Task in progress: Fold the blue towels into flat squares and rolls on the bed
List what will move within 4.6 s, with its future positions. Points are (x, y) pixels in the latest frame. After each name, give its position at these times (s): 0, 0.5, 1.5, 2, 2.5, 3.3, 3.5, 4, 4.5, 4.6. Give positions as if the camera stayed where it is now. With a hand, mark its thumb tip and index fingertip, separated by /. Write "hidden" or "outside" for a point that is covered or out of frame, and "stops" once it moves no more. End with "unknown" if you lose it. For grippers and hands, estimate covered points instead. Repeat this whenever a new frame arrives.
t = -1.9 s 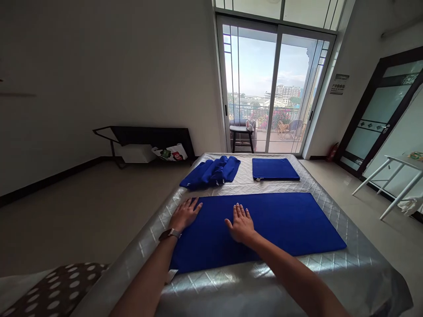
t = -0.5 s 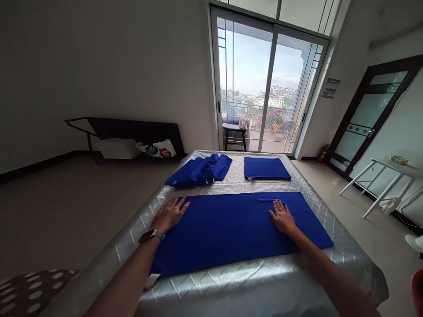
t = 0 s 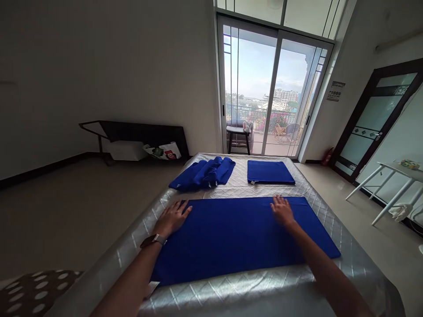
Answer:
blue towel with white tag: (241, 236) (238, 236) (241, 234) (236, 235) (240, 235) (232, 228) (223, 231) (197, 243) (196, 242) (201, 242)
left hand: (190, 208)/(188, 199) (189, 208)/(186, 200) (187, 209)/(185, 201) (300, 246)/(293, 239) (335, 257)/(328, 252) (255, 239)/(260, 235) (214, 249)/(213, 252) (135, 282)/(136, 288) (135, 280)/(142, 279) (135, 278)/(144, 277)
right hand: (272, 204)/(274, 196) (292, 201)/(294, 195) (304, 198)/(300, 195) (303, 198)/(300, 196) (302, 197)/(300, 197) (277, 182)/(275, 183) (237, 184)/(236, 182) (181, 197)/(175, 199) (181, 197)/(177, 198) (182, 191)/(177, 191)

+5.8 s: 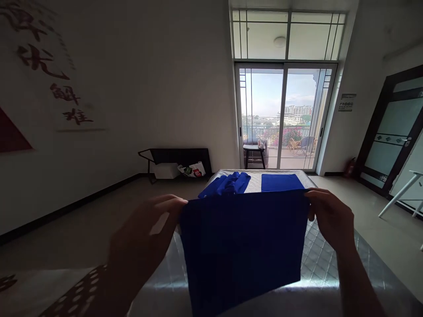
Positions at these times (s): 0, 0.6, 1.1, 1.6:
blue towel with white tag: (246, 247) (269, 250) (282, 252) (262, 247)

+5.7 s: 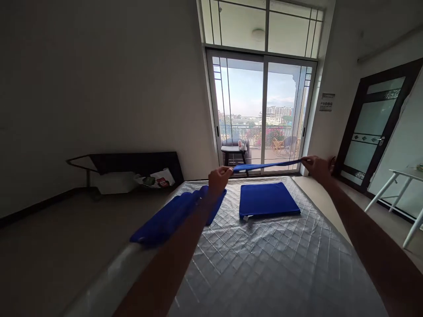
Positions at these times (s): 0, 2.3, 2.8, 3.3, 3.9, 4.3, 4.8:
blue towel with white tag: (268, 165) (258, 208) outside hidden (234, 239) (238, 278) (238, 307)
folded blue towel stack: (267, 200) (258, 213) outside hidden hidden hidden hidden
right hand: (301, 162)/(298, 161) (309, 187)/(305, 179) (385, 281)/(355, 236) outside/(346, 304) (293, 256)/(289, 251) (312, 311)/(297, 304) outside

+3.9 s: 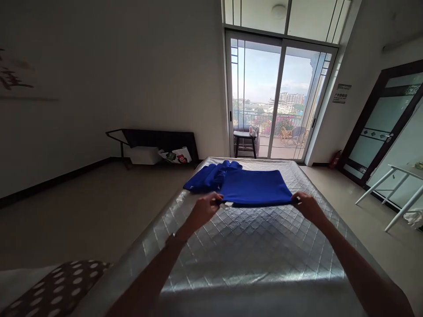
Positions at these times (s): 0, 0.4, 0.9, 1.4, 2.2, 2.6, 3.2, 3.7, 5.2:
blue towel with white tag: (255, 188) (255, 212) (254, 227) (259, 234) (256, 235) (252, 234) (252, 234) (257, 235) (257, 232)
left hand: (222, 205)/(222, 201) (212, 240)/(222, 237) (203, 267)/(216, 259) (251, 217)/(254, 212) (251, 204)/(249, 197) (235, 202)/(230, 196) (236, 200)/(229, 194) (262, 207)/(259, 199) (267, 205)/(263, 198)
right hand: (291, 202)/(289, 199) (299, 233)/(290, 230) (296, 248)/(294, 242) (268, 202)/(271, 196) (271, 202)/(275, 196) (272, 202)/(276, 195) (272, 201)/(276, 195) (272, 202)/(276, 196) (273, 207)/(277, 200)

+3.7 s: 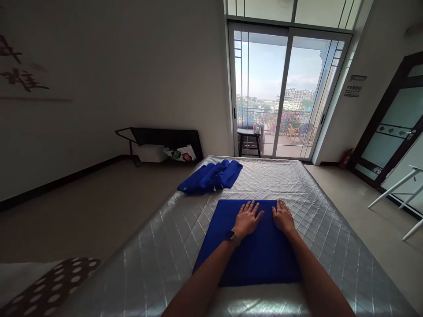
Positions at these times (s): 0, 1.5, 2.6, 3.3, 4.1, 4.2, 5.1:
left hand: (261, 212)/(259, 203) (266, 211)/(262, 202) (234, 209)/(227, 202) (274, 211)/(272, 204) (237, 203)/(230, 197) stops

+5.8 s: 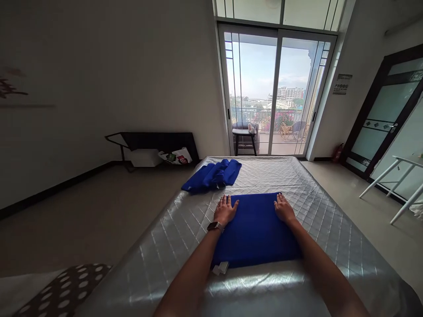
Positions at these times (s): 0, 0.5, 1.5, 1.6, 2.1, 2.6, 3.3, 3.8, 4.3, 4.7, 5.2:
blue towel with white tag: (256, 228) (250, 229) (254, 227) (256, 229) (255, 228) (255, 222) (261, 252) (271, 286) (281, 264) (272, 169) (271, 172)
folded blue towel stack: hidden hidden hidden hidden hidden hidden hidden (270, 284) (279, 266) (272, 172) hidden
left hand: (237, 200)/(228, 195) (277, 207)/(274, 200) (232, 213)/(224, 205) (229, 219)/(222, 215) (218, 264)/(225, 251) (214, 248)/(224, 242) (194, 271)/(216, 249) (176, 267)/(194, 252) (193, 221)/(203, 210) (241, 146)/(243, 147) (250, 183)/(254, 182)
right hand: (274, 201)/(277, 194) (275, 202)/(276, 194) (290, 248)/(284, 238) (292, 249)/(284, 243) (302, 255)/(287, 247) (301, 236)/(292, 237) (327, 246)/(313, 234) (365, 259)/(345, 245) (375, 234)/(351, 219) (309, 149)/(304, 148) (296, 183)/(292, 182)

